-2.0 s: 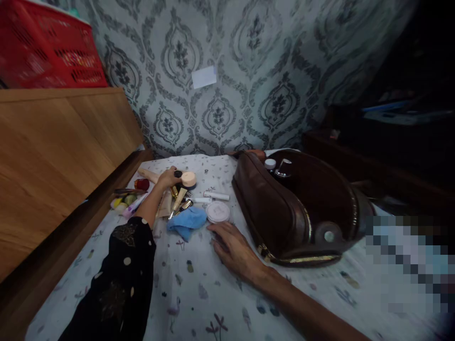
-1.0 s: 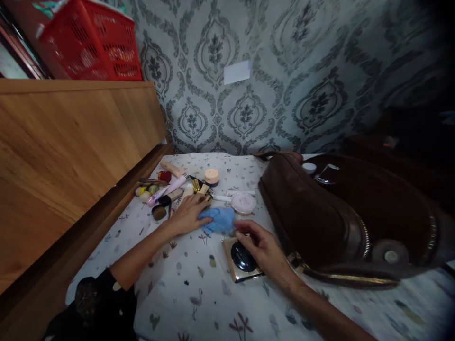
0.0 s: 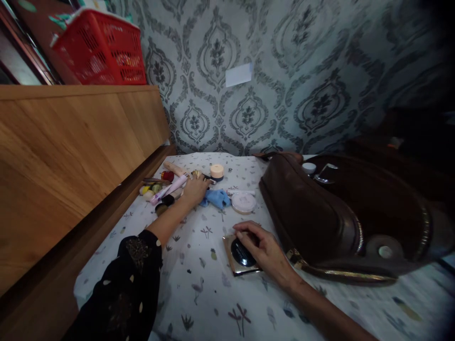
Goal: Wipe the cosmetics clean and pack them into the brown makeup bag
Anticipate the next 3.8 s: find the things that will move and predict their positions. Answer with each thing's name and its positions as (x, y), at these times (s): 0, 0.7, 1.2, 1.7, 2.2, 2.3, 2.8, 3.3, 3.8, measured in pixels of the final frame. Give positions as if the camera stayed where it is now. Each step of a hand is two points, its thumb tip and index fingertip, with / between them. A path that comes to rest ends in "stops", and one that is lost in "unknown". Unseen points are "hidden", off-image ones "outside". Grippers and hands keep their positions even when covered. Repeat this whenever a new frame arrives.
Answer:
blue cleaning cloth: (216, 199) (216, 199) (219, 204) (244, 242) (228, 237) (227, 237) (234, 229) (226, 227) (224, 220)
square gold and black glitter compact: (242, 254) (242, 253) (238, 252) (239, 261) (240, 250) (239, 250) (235, 250) (237, 244) (244, 233)
left hand: (205, 185)/(209, 182) (188, 184)/(192, 177) (220, 204)/(221, 195) (240, 248)/(243, 248) (220, 243)/(225, 232) (220, 243)/(224, 233) (227, 231)/(232, 229) (222, 232)/(227, 230) (229, 228)/(230, 219)
right hand: (236, 231)/(233, 230) (235, 232)/(232, 235) (230, 274)/(222, 231) (232, 271)/(232, 235) (237, 277)/(238, 210) (237, 275)/(236, 215) (236, 267)/(231, 236) (236, 260)/(236, 214) (234, 243)/(248, 209)

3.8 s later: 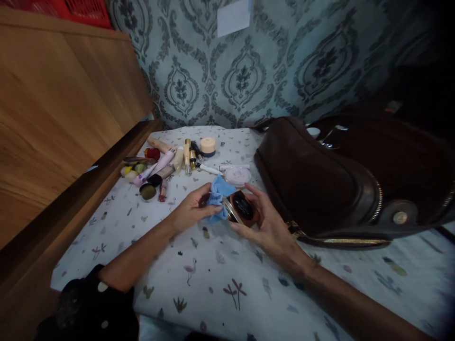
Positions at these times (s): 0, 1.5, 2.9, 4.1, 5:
blue cleaning cloth: (219, 195) (224, 203) (209, 202) (226, 215) (239, 234)
square gold and black glitter compact: (240, 208) (240, 211) (232, 218) (235, 223) (250, 224)
left hand: (224, 205)/(224, 195) (224, 202)/(231, 190) (214, 198)/(223, 189) (218, 205)/(231, 195) (229, 223)/(244, 215)
right hand: (229, 220)/(244, 182) (229, 223)/(235, 191) (231, 235)/(224, 192) (230, 237)/(229, 186) (234, 252)/(225, 196)

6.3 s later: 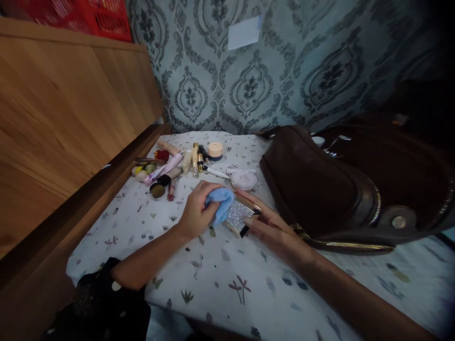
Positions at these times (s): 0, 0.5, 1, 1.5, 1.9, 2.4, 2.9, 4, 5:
blue cleaning cloth: (221, 202) (220, 201) (249, 226) (219, 202) (242, 219) (217, 200) (237, 207) (227, 205) (223, 205)
square gold and black glitter compact: (240, 216) (243, 207) (235, 199) (241, 205) (246, 197) (243, 199) (251, 204) (245, 221) (247, 208)
left hand: (218, 199)/(226, 191) (217, 198)/(223, 192) (253, 244)/(267, 222) (213, 199)/(225, 194) (236, 224)/(251, 220) (215, 197)/(217, 189) (229, 212)/(240, 204) (221, 205)/(232, 198) (223, 202)/(226, 199)
right hand: (243, 216)/(235, 190) (263, 194)/(242, 184) (253, 199)/(237, 190) (260, 199)/(245, 183) (266, 190)/(248, 180) (260, 195)/(248, 188) (253, 211)/(242, 191) (252, 245)/(233, 207) (261, 204)/(239, 207)

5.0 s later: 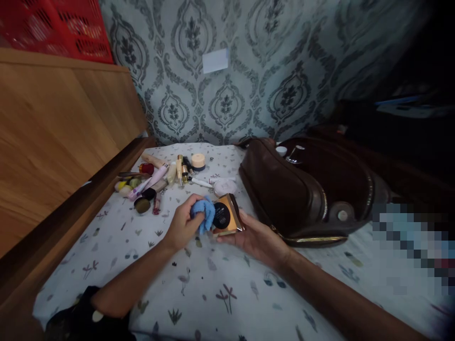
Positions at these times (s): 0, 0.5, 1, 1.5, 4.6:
blue cleaning cloth: (204, 214) (201, 219) (235, 210) stops
square gold and black glitter compact: (225, 215) (231, 216) (370, 143) hidden hidden
left hand: (205, 211)/(208, 208) (207, 223)/(208, 210) (301, 187)/(307, 168) (318, 197)/(334, 182) (311, 151)/(296, 150)
right hand: (236, 210)/(219, 215) (236, 215)/(226, 209) (376, 141)/(382, 157) (316, 174)/(309, 159) unknown

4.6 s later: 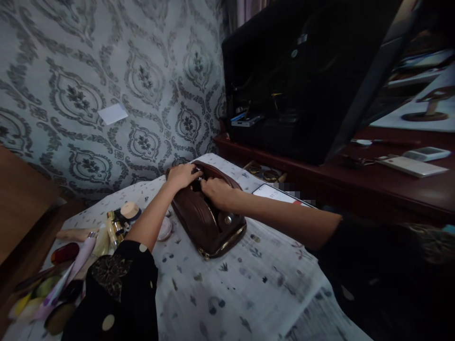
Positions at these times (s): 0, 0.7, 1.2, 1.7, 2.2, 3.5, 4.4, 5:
blue cleaning cloth: (129, 285) (129, 285) (129, 285) (118, 303) (100, 278) (100, 278) (100, 278) (106, 276)
slim beige tube with silver cap: (112, 232) (112, 232) (112, 232) (112, 232) (112, 232) (110, 230) (130, 248) (132, 251)
left hand: (202, 173)/(196, 173) (181, 186)/(186, 185) (154, 262)/(158, 247) (134, 283)/(146, 271) (117, 239)/(123, 237) (114, 243)/(111, 240) (120, 267)/(120, 246) (129, 265)/(132, 256)

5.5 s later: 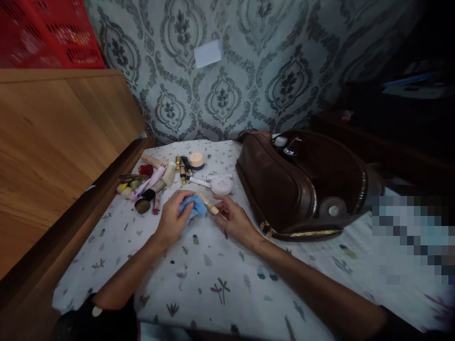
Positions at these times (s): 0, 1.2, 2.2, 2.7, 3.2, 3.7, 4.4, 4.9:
blue cleaning cloth: (193, 205) (202, 214) (187, 212) (174, 218) (174, 217) (172, 216) (174, 211) (225, 216)
slim beige tube with silver cap: (209, 206) (212, 214) (201, 210) (199, 210) (199, 209) (198, 210) (197, 215) (224, 213)
left hand: (196, 206)/(200, 200) (207, 216)/(207, 211) (198, 215)/(196, 210) (193, 214)/(189, 215) (194, 215)/(189, 213) (193, 215)/(189, 213) (183, 196)/(183, 198) (209, 217)/(211, 205)
right hand: (213, 217)/(211, 200) (209, 215)/(211, 211) (215, 202)/(218, 206) (213, 206)/(214, 201) (213, 206)/(216, 200) (212, 207)/(214, 202) (215, 203)/(221, 210) (215, 207)/(220, 209)

